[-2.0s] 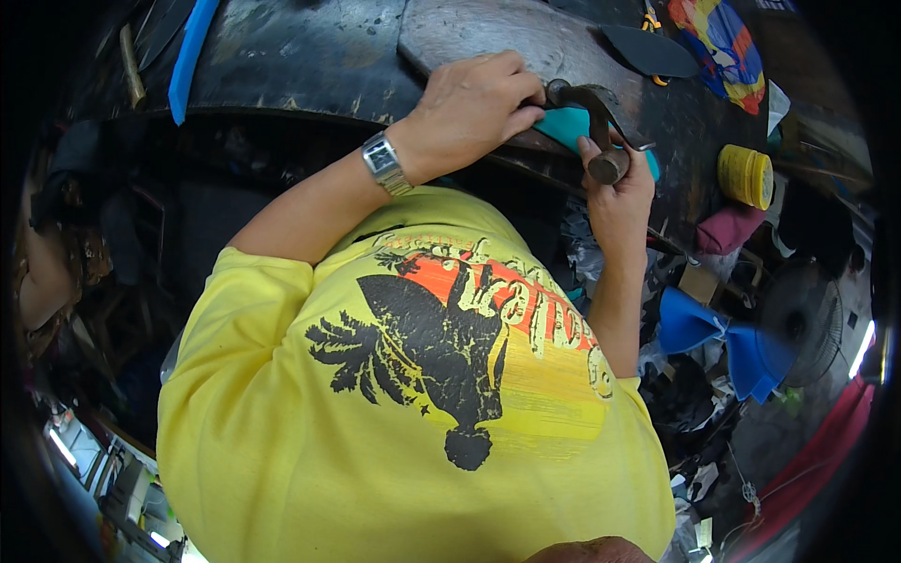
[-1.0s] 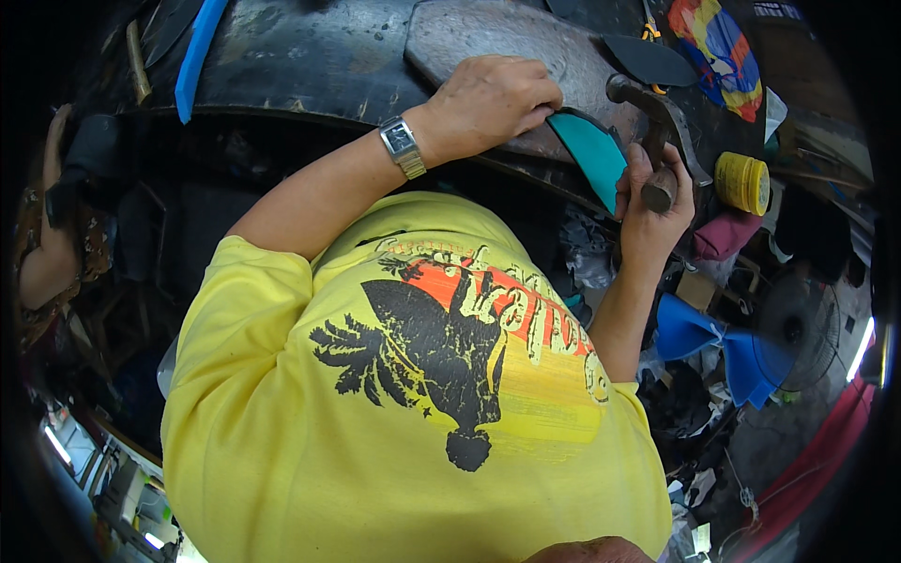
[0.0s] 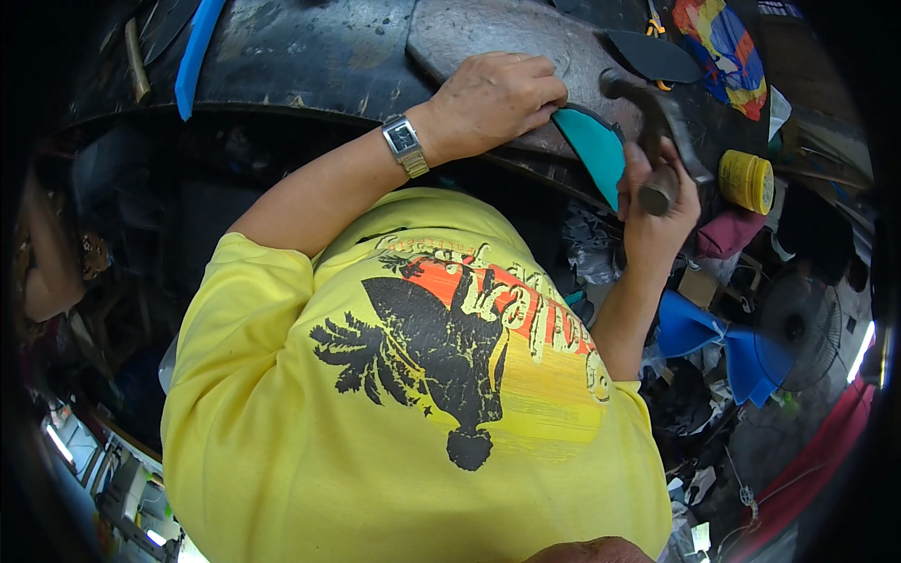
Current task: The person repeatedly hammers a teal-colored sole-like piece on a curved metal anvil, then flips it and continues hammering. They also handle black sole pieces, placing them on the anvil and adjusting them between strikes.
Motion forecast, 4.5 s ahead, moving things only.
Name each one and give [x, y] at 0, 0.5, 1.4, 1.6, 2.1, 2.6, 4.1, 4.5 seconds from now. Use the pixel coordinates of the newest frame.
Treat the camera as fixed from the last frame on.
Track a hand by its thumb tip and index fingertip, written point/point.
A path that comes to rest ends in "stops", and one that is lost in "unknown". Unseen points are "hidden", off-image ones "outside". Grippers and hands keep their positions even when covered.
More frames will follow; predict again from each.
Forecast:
claw hammer with wooden handle: [653, 129] [611, 122] [624, 124] [618, 130] [671, 138] [623, 130] [624, 131] [610, 134]
right hand: [624, 153]/[639, 144] [588, 145]/[605, 132] [599, 148]/[618, 136] [594, 150]/[612, 143] [643, 148]/[665, 136] [606, 153]/[621, 137] [603, 152]/[621, 135] [592, 155]/[609, 138]

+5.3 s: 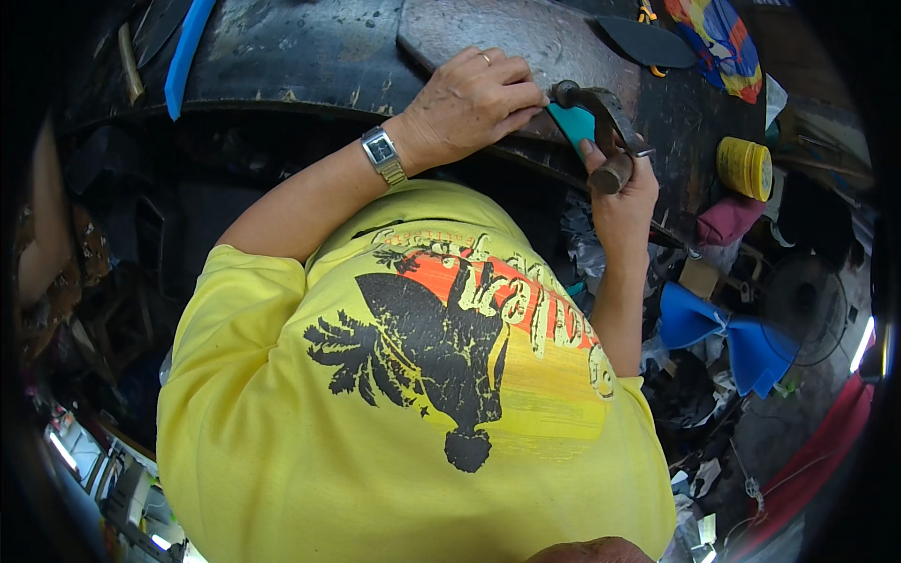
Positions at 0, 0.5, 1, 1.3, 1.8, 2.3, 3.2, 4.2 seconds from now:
left hand: [527, 110]/[536, 98] [527, 110]/[535, 96] [526, 108]/[536, 93] [531, 114]/[538, 96] [531, 118]/[555, 98] [528, 116]/[548, 101] [534, 147]/[568, 122] [525, 126]/[535, 106]

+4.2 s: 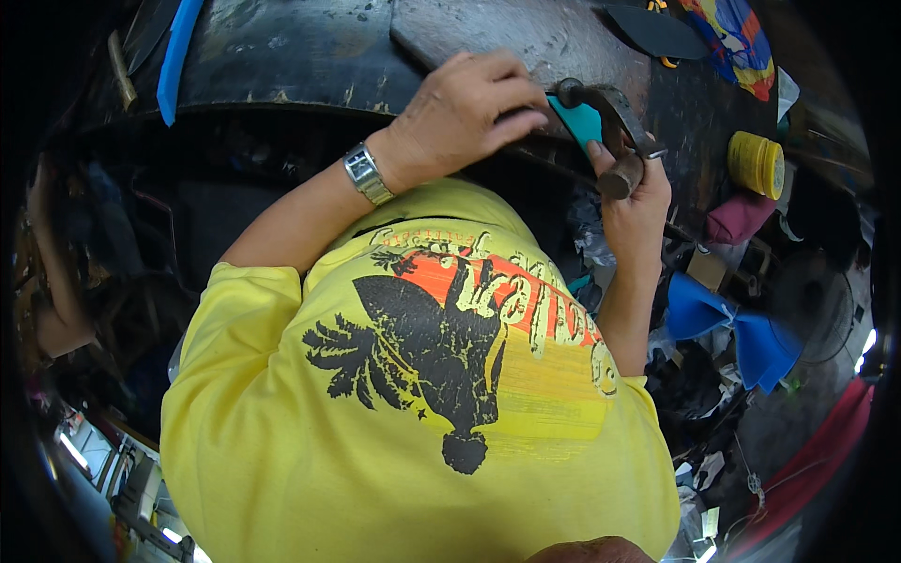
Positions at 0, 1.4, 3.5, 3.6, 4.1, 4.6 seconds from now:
claw hammer with wooden handle: [611, 125] [650, 129] [622, 175] [631, 186] [626, 122] [640, 127]
teal and black sole piece: [584, 127] [600, 130] [600, 54] [601, 50] [617, 37] [612, 38]
left hand: [530, 120]/[541, 100] [515, 126]/[534, 112] [574, 67]/[568, 38] [573, 69]/[570, 40] [574, 58]/[584, 26] [570, 59]/[578, 33]
right hand: [592, 143]/[610, 133] [599, 147]/[616, 140] [594, 168]/[612, 160] [599, 176]/[616, 165] [607, 134]/[625, 121] [635, 131]/[649, 124]

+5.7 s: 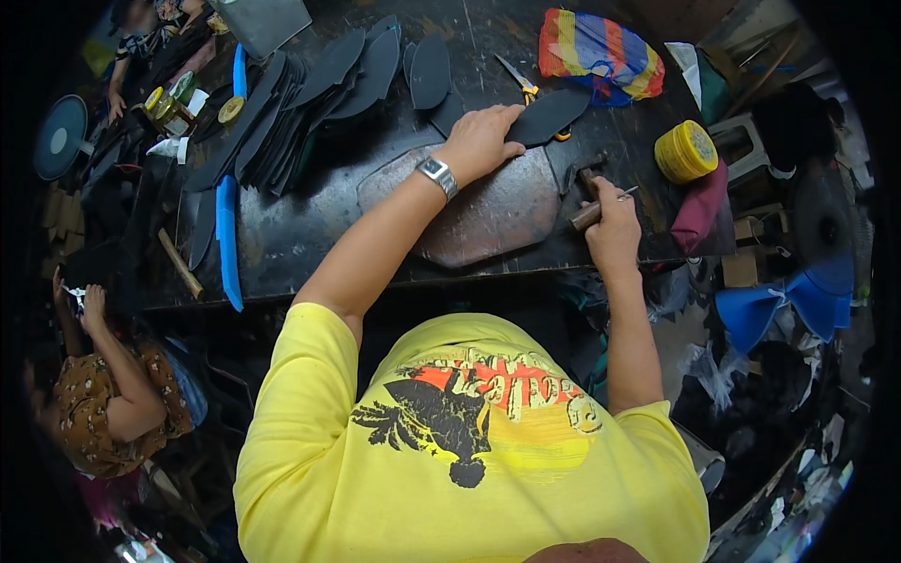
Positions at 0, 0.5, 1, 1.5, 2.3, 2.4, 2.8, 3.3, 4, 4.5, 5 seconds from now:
claw hammer with wooden handle: [593, 190] [639, 173] [552, 215] [555, 227] [556, 233] [556, 233] [550, 228] [550, 231] [564, 219] [541, 227] [586, 200]
teal and black sole piece: [548, 117] [525, 187] [519, 235] [523, 233] [523, 233] [524, 233] [520, 235] stops
left hand: [519, 147]/[522, 113] [497, 188]/[493, 172] [491, 226]/[492, 208] [490, 225]/[498, 212] [496, 218]/[497, 206] [497, 219]/[498, 207] [497, 222]/[499, 214] [486, 229]/[488, 216] [482, 235]/[484, 222] [482, 235]/[474, 226] [482, 228]/[477, 221]
right hand: [596, 207]/[597, 181] [630, 199]/[640, 178] [556, 243]/[562, 217] [558, 255]/[565, 233] [558, 262]/[568, 242] [558, 261]/[568, 241] [553, 255]/[562, 231] [550, 260]/[559, 237] [556, 252]/[567, 230] [547, 256]/[557, 235] [586, 229]/[597, 214]

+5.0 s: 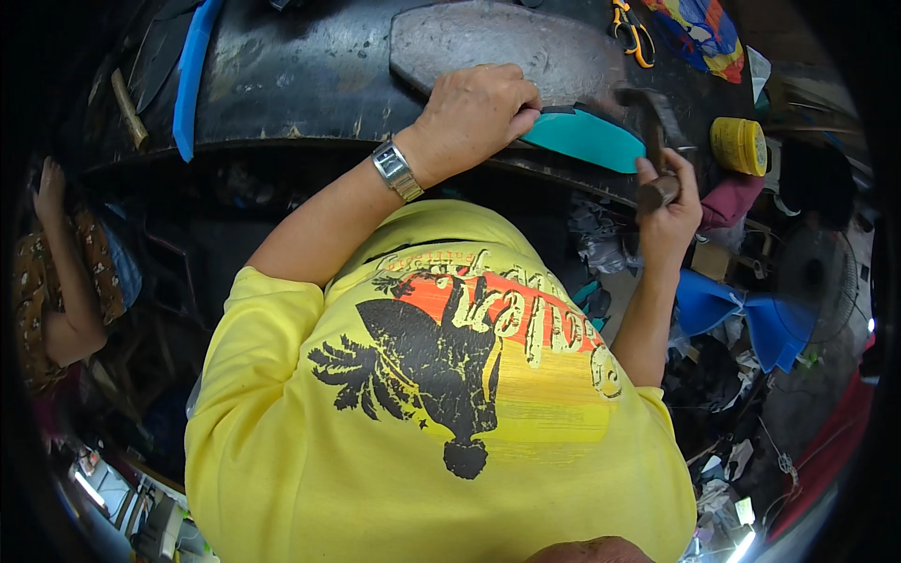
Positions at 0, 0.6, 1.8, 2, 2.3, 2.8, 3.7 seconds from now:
claw hammer with wooden handle: [653, 138] [669, 154] stops
teal and black sole piece: [581, 139] [576, 129] [583, 122] stops
awl with wooden handle: hidden [651, 141] [585, 158] [591, 152] [581, 151] [593, 151] [591, 152]
left hand: [531, 115]/[527, 105] [538, 100]/[534, 86] [537, 104]/[529, 91] [537, 104]/[531, 91] [535, 103]/[530, 90] [534, 105]/[528, 92] [526, 110]/[523, 97]
right hand: [637, 165]/[651, 155] [620, 110]/[608, 96] [553, 132]/[563, 123] stops

